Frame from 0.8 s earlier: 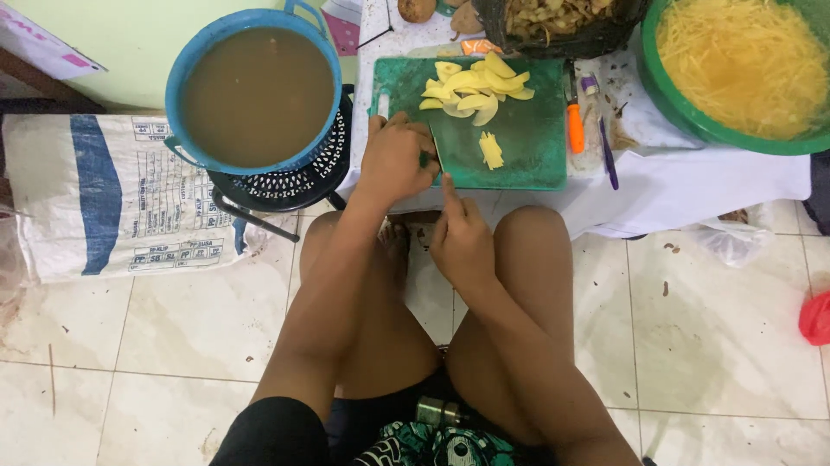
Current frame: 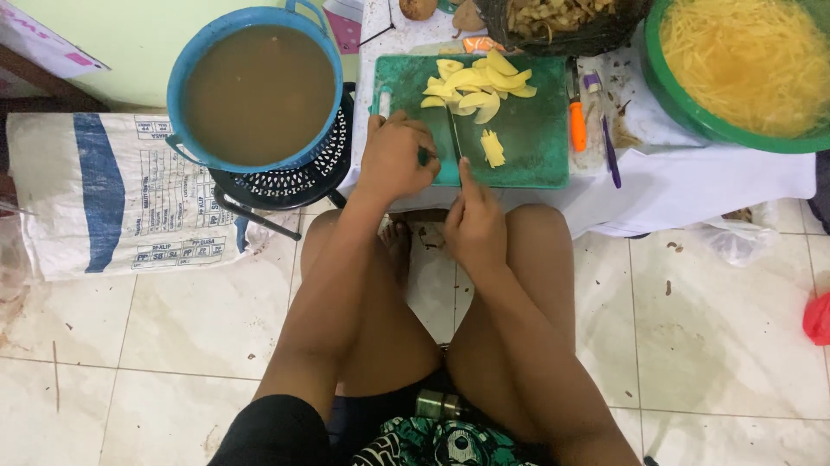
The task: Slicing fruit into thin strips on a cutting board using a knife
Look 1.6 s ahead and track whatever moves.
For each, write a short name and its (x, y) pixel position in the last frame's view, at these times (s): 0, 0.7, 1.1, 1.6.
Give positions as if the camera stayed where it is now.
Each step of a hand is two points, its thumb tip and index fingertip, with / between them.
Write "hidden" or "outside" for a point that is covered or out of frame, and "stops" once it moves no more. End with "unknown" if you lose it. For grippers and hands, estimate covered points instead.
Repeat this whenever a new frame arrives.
black-handled kitchen knife: (458, 148) (439, 161) (439, 162) (464, 177)
left hand: (434, 163)/(430, 160) (422, 156)/(421, 154) (431, 156)/(428, 155) (431, 147)/(433, 134)
right hand: (464, 196)/(465, 159) (450, 209)/(447, 173) (451, 206)/(448, 170) (473, 205)/(466, 170)

